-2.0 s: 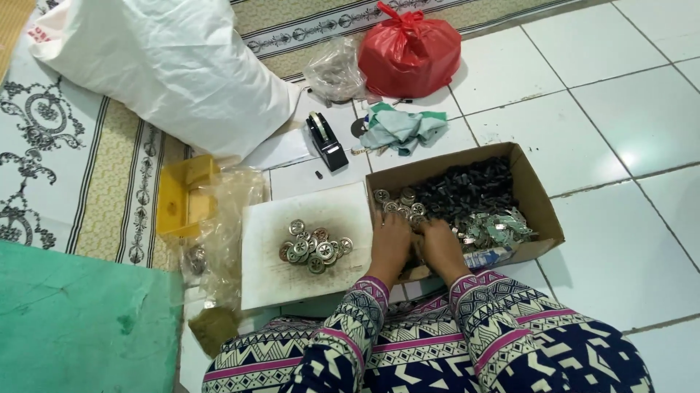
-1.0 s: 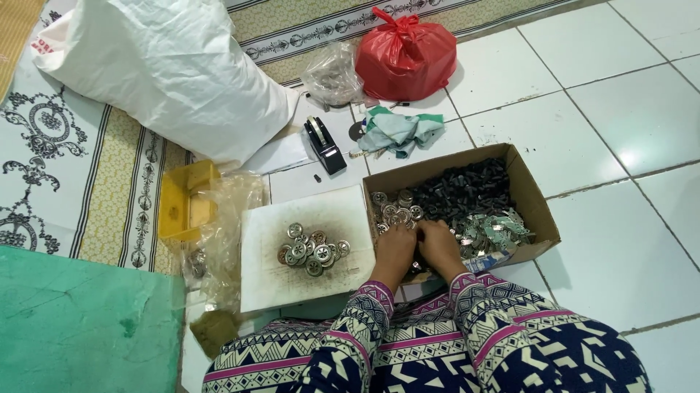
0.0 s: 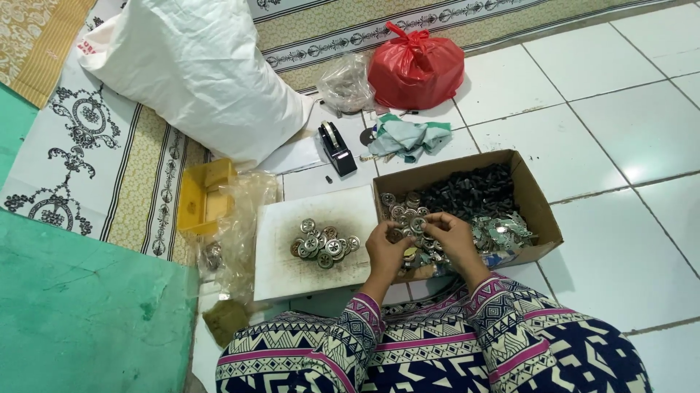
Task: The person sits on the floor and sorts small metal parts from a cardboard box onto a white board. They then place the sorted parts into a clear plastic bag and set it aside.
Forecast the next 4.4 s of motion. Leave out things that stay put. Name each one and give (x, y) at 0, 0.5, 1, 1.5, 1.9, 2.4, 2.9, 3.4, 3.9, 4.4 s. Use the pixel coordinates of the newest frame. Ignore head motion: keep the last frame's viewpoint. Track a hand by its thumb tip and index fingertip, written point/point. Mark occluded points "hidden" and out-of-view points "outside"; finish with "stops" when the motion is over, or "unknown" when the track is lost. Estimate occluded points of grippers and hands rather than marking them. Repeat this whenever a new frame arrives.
bunch of round metal discs: (409, 224) (419, 221) (414, 222) (374, 233) (326, 238) (323, 235) (323, 235) hidden hidden hidden
left hand: (412, 237)/(399, 227) (408, 234)/(404, 231) (401, 227)/(396, 226) (362, 232)/(357, 233) (314, 245)/(308, 242) (295, 237)/(294, 228) (296, 235)/(297, 225) (416, 238)/(421, 236) (424, 244)/(424, 239) (422, 240)/(425, 223)
right hand: (419, 226)/(421, 219) (433, 219)/(437, 210) (423, 220)/(427, 213) (380, 229)/(385, 220) (331, 233)/(334, 224) (336, 226)/(335, 218) (411, 211)/(408, 201) (431, 231)/(429, 225) (429, 236)/(427, 231) (433, 234)/(432, 226)

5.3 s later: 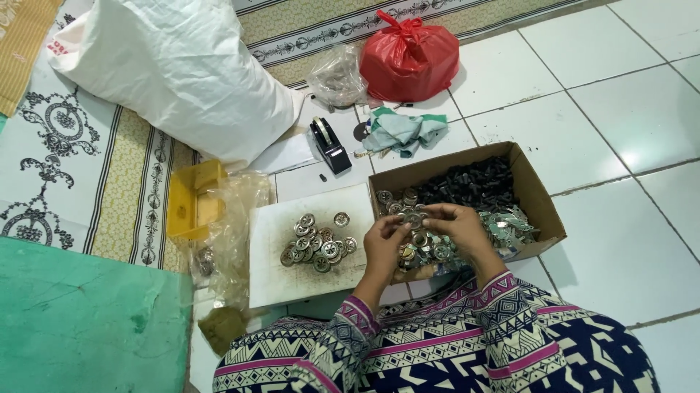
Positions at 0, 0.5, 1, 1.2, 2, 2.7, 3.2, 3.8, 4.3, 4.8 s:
bunch of round metal discs: (412, 217) (345, 245) (309, 236) (315, 239) hidden hidden hidden hidden hidden hidden
bunch of round metal discs: hidden hidden hidden hidden hidden (423, 227) (427, 222) (413, 218) (361, 240) (315, 239)
left hand: (411, 225)/(404, 219) (343, 253)/(336, 242) (298, 246)/(290, 235) (301, 251)/(299, 240) (410, 239)/(415, 235) (412, 232)/(413, 233) (416, 227)/(413, 217) (403, 219)/(399, 216) (359, 250)/(352, 238) (310, 247)/(304, 237)
right hand: (420, 224)/(423, 209) (350, 252)/(352, 232) (323, 238)/(317, 225) (336, 237)/(328, 225) (429, 232)/(423, 227) (429, 242)/(427, 232) (439, 222)/(437, 215) (419, 217)/(421, 208) (369, 235)/(370, 234) (324, 234)/(327, 231)

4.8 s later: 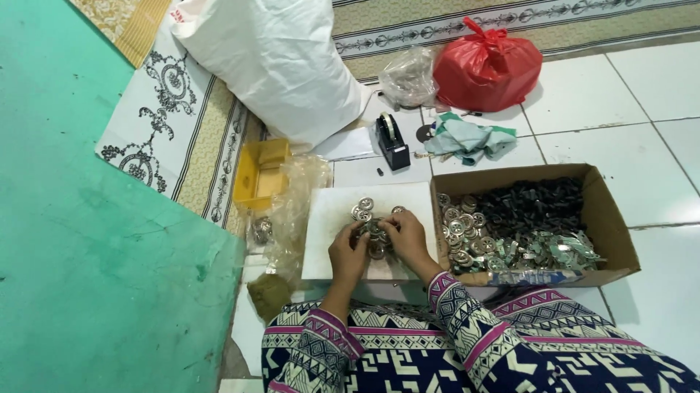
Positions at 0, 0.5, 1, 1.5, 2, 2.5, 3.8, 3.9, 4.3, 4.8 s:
small clear plastic bag: hidden hidden hidden hidden (284, 227) (276, 235) (414, 269) (414, 275) (425, 295) (430, 296)
left hand: (367, 234)/(362, 222) (352, 233)/(352, 222) (300, 234)/(295, 225) (275, 238)/(265, 229) (285, 244)/(282, 237) (263, 226)/(253, 226) (396, 264)/(395, 250) (397, 267)/(395, 261) (420, 315)/(419, 296) (436, 311)/(430, 293)
right hand: (381, 224)/(384, 222) (398, 222)/(395, 216) (357, 219)/(357, 210) (282, 239)/(281, 228) (287, 232)/(288, 218) (278, 218)/(279, 216) (432, 262)/(430, 254) (433, 268)/(428, 267) (442, 299)/(438, 297) (436, 295)/(434, 298)

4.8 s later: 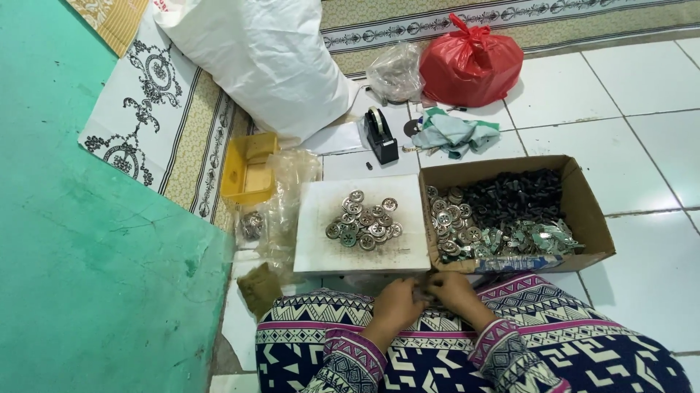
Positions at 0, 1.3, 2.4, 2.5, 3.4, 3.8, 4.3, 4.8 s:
small clear plastic bag: (421, 288) (398, 257) (393, 271) (385, 266) (358, 261) (344, 250) (351, 248) (358, 246)
left hand: (428, 302)/(421, 286) (384, 259)/(373, 245) (423, 308)/(415, 283) (405, 293)/(398, 278) (352, 264)/(347, 261) (326, 255)/(331, 239) (341, 250)/(337, 223) (347, 248)/(340, 227)
right hand: (427, 287)/(425, 290) (419, 264)/(418, 260) (421, 271)/(424, 238) (413, 275)/(409, 241) (368, 262)/(356, 228) (350, 250)/(347, 230) (373, 248)/(370, 223) (383, 237)/(378, 230)

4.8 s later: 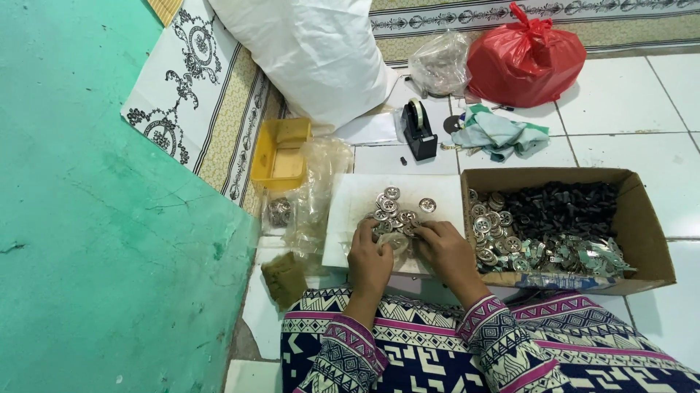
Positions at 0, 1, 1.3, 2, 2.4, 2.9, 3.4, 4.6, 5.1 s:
small stack of round metal discs: hidden hidden hidden (422, 227) (436, 225) (400, 241) (397, 242) hidden hidden
left hand: (381, 248)/(377, 225) (381, 237)/(372, 220) (379, 234)/(370, 217) (385, 241)/(378, 223) (384, 239)/(376, 221) (386, 236)/(376, 219) stops
right hand: (420, 240)/(415, 231) (409, 238)/(406, 229) (404, 244)/(400, 229) (419, 247)/(415, 230) (437, 232)/(439, 222) (408, 247)/(401, 237) (399, 245)/(394, 237) (419, 234)/(410, 221) (415, 226)/(412, 210)

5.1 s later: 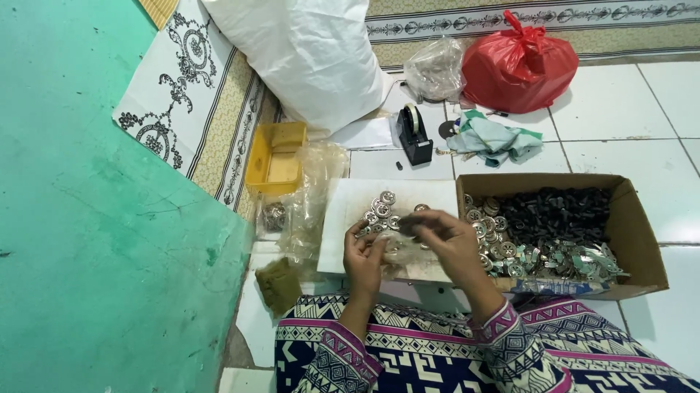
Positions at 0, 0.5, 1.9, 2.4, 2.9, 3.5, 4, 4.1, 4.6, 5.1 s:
small clear plastic bag: (395, 250) (393, 253) (390, 243) (388, 242) (388, 241) (386, 246) (379, 236) (380, 238) (371, 235) (373, 238)
small stack of round metal discs: (407, 225) (393, 241) hidden hidden hidden hidden hidden hidden hidden hidden
left hand: (386, 241)/(365, 223) (383, 239)/(368, 222) (376, 246)/(363, 233) (375, 241)/(362, 232) (376, 241)/(361, 232) (376, 239)/(359, 229) (363, 241)/(351, 233) stops
right hand: (410, 232)/(407, 216) (402, 253)/(395, 244) (412, 225)/(415, 210) (406, 246)/(405, 230) (409, 239)/(406, 227) (390, 237)/(394, 227) (417, 233)/(413, 218) (424, 250)/(421, 229) (417, 236)/(417, 223) (397, 245)/(392, 235)

